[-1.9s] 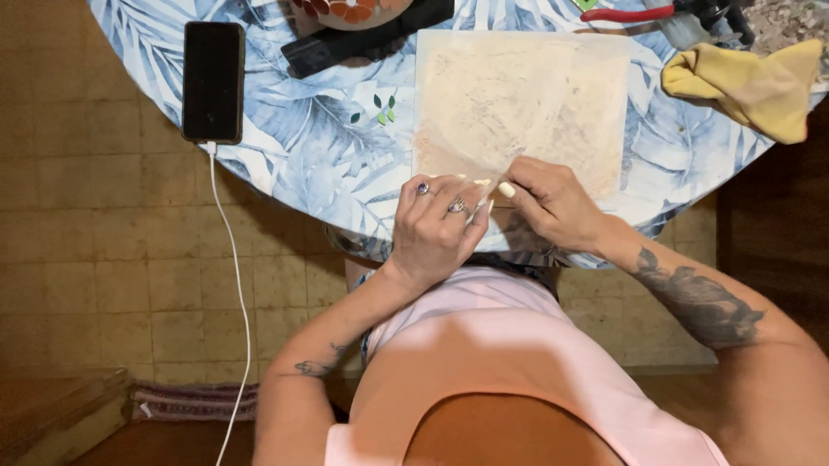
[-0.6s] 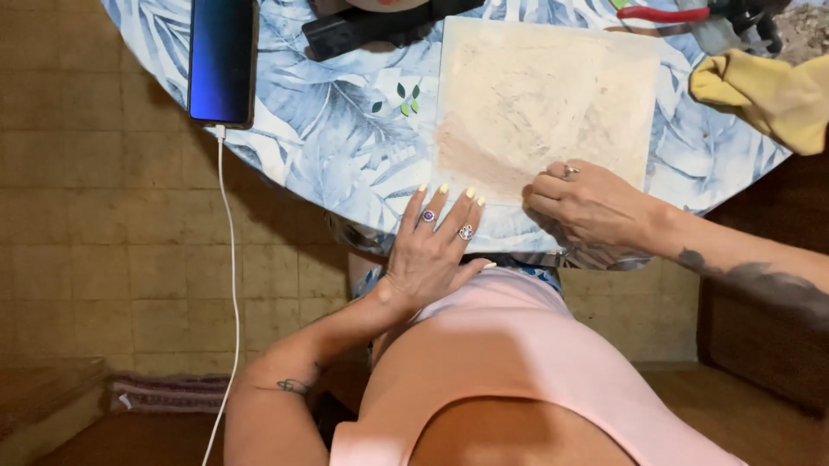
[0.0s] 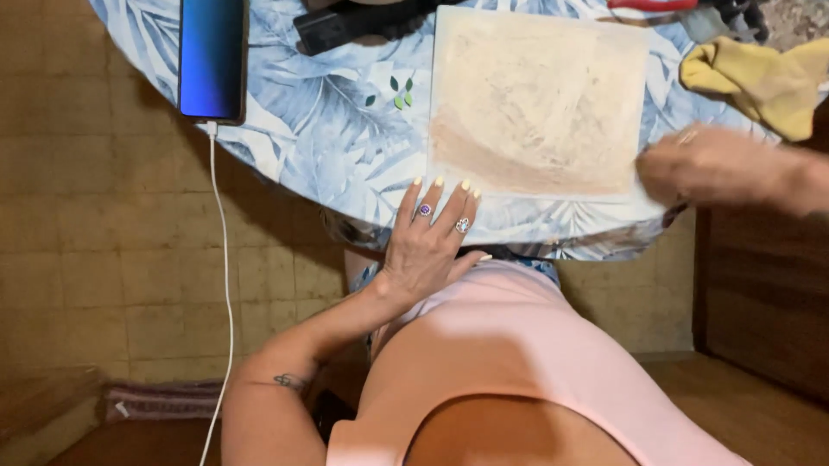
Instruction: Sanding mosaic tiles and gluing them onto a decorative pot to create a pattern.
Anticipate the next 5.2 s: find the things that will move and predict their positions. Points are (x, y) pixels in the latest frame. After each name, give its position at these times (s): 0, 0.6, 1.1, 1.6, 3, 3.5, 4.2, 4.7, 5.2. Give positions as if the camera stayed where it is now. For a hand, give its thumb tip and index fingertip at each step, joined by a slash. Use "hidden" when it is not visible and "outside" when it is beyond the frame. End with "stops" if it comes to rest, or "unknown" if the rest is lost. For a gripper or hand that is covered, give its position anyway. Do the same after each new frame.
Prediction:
small green leaf-shaped mosaic tile: hidden (522, 182) (516, 183) (517, 185) hidden hidden hidden hidden (541, 154)
left hand: (485, 253)/(474, 197) (509, 197)/(508, 178) (511, 192)/(508, 185) (511, 195)/(509, 189) (489, 242)/(475, 199) (490, 253)/(472, 202) (492, 264)/(475, 209) (490, 263)/(473, 210) (518, 172)/(520, 148)
right hand: (658, 173)/(658, 197) (528, 184)/(529, 193) (529, 173)/(529, 193) (518, 178)/(520, 201) (532, 207)/(535, 197) (462, 167)/(469, 167) (567, 194)/(571, 196) (549, 202)/(540, 196) (545, 148)/(543, 167)

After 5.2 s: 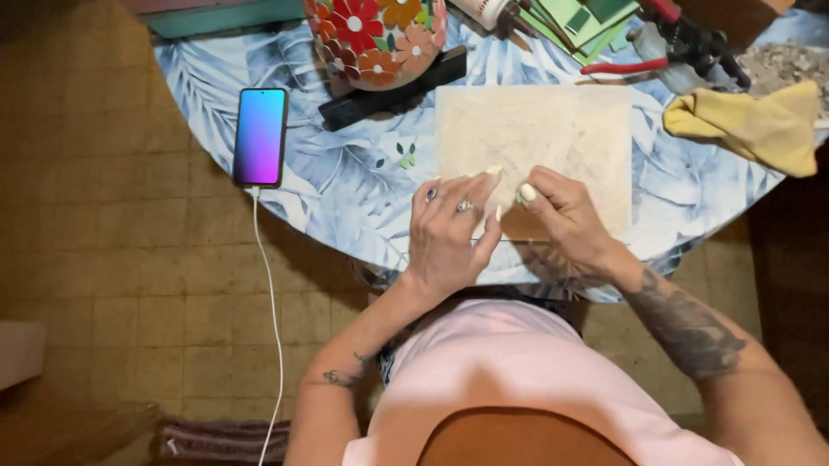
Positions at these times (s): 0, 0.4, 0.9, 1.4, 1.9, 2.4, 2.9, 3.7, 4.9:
left hand: (494, 214)/(494, 194) (501, 210)/(506, 192) (504, 211)/(501, 194) (490, 261)/(487, 239) (484, 286)/(471, 241) (486, 290)/(471, 243) (486, 231)/(486, 201) (496, 241)/(486, 238) (493, 285)/(481, 241)
right hand: (523, 193)/(524, 209) (510, 193)/(514, 211) (508, 195)/(515, 216) (509, 207)/(521, 208) (520, 240)/(527, 234) (503, 230)/(508, 225) (522, 211)/(527, 221) (508, 214)/(520, 226) (457, 211)/(463, 211)

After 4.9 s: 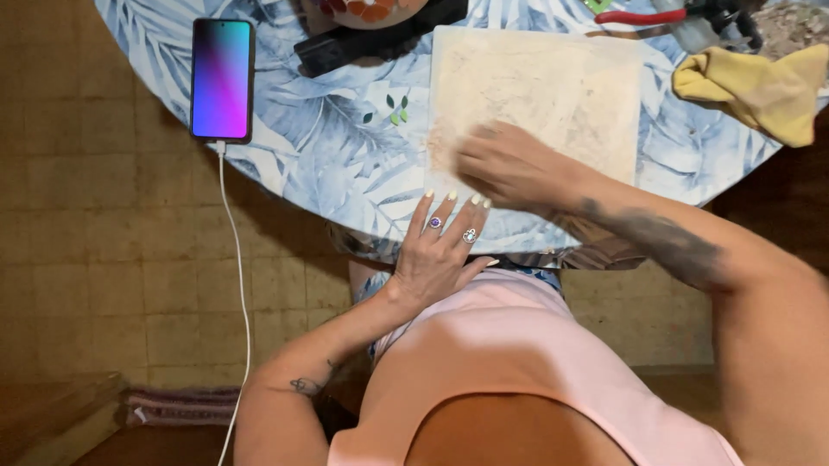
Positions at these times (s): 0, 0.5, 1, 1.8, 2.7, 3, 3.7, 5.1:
left hand: (495, 256)/(484, 210) (495, 257)/(482, 212) (497, 229)/(487, 195) (479, 240)/(473, 216) (476, 263)/(454, 214) (482, 255)/(456, 210) (469, 184)/(488, 161) (459, 257)/(438, 217)
right hand: (459, 175)/(464, 176) (454, 187)/(461, 185) (591, 159)/(581, 149) (500, 190)/(508, 190) (467, 198)/(471, 194) (724, 93)/(731, 90) (490, 180)/(481, 198) (458, 212)/(467, 211)

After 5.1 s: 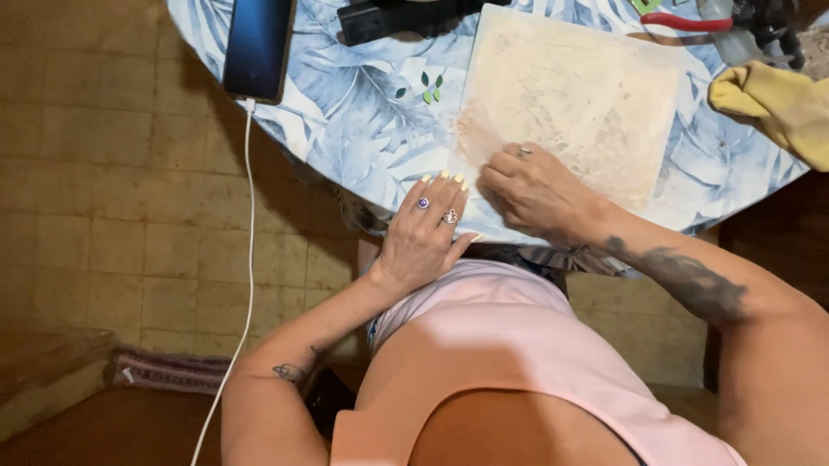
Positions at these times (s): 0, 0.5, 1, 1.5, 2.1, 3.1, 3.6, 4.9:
small green leaf-shaped mosaic tile: hidden hidden hidden hidden (533, 179) (529, 171) hidden (535, 140)
left hand: (481, 233)/(465, 191) (479, 236)/(463, 189) (475, 234)/(461, 188) (476, 233)/(463, 188) (518, 194)/(530, 160) (520, 179)/(523, 165) (475, 213)/(466, 176) (531, 153)/(542, 120)
right hand: (485, 188)/(493, 190) (498, 197)/(503, 193) (504, 202)/(510, 199) (522, 209)/(523, 201) (538, 179)/(539, 198) (535, 170)/(529, 200) (485, 166)/(495, 165) (539, 139)/(522, 159)

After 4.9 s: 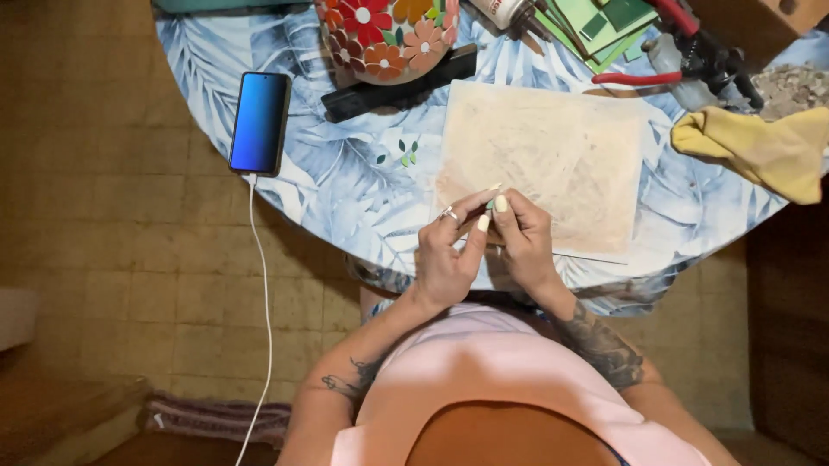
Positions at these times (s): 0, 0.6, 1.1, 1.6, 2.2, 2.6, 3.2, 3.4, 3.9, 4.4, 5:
small green leaf-shaped mosaic tile: (491, 206) (492, 200) (488, 203) (485, 209) (490, 216) (488, 220) (473, 226) (473, 226) hidden hidden (501, 222)
left hand: (483, 221)/(489, 192) (478, 213)/(491, 189) (472, 210)/(489, 192) (480, 217)/(490, 191) (490, 228)/(498, 195) (484, 233)/(490, 204) (468, 235)/(473, 209) (467, 237)/(474, 209) (455, 273)/(454, 255) (463, 290)/(444, 247) (466, 286)/(450, 244)
right hand: (499, 203)/(486, 220) (508, 211)/(488, 221) (510, 207)/(482, 218) (509, 213)/(480, 220) (497, 212)/(481, 227) (499, 219)/(486, 235) (480, 218)/(478, 246) (478, 218)/(474, 245) (479, 212)/(485, 211) (515, 255)/(506, 244) (501, 218)/(507, 231)

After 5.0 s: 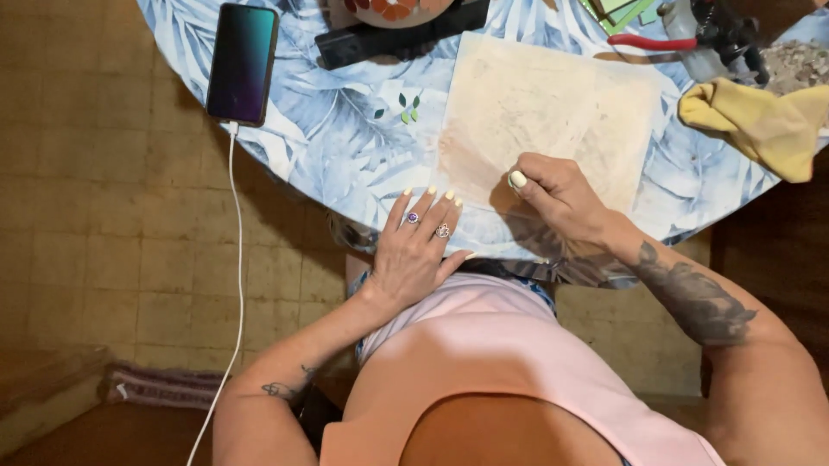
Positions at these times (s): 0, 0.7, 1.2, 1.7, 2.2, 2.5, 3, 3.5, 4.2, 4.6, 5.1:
small green leaf-shaped mosaic tile: (513, 185) (509, 185) (506, 184) (499, 182) (496, 183) (491, 186) (487, 184) (447, 155) (395, 118) stops
left hand: (474, 252)/(459, 207) (477, 264)/(458, 207) (508, 207)/(520, 164) (504, 189)/(518, 159) (502, 189)/(516, 159) (502, 193)/(509, 165) (498, 187)/(510, 162) (410, 198)/(421, 171) (354, 133)/(434, 108) (372, 137)/(450, 101) (466, 163)/(466, 118)
right hand: (515, 181)/(518, 195) (564, 226)/(554, 216) (516, 185)/(503, 192) (521, 174)/(501, 195) (519, 176)/(502, 196) (517, 180)/(501, 199) (511, 184)/(499, 205) (437, 127)/(448, 123) (425, 194)/(406, 146) (475, 208)/(464, 148) (665, 138)/(679, 121)

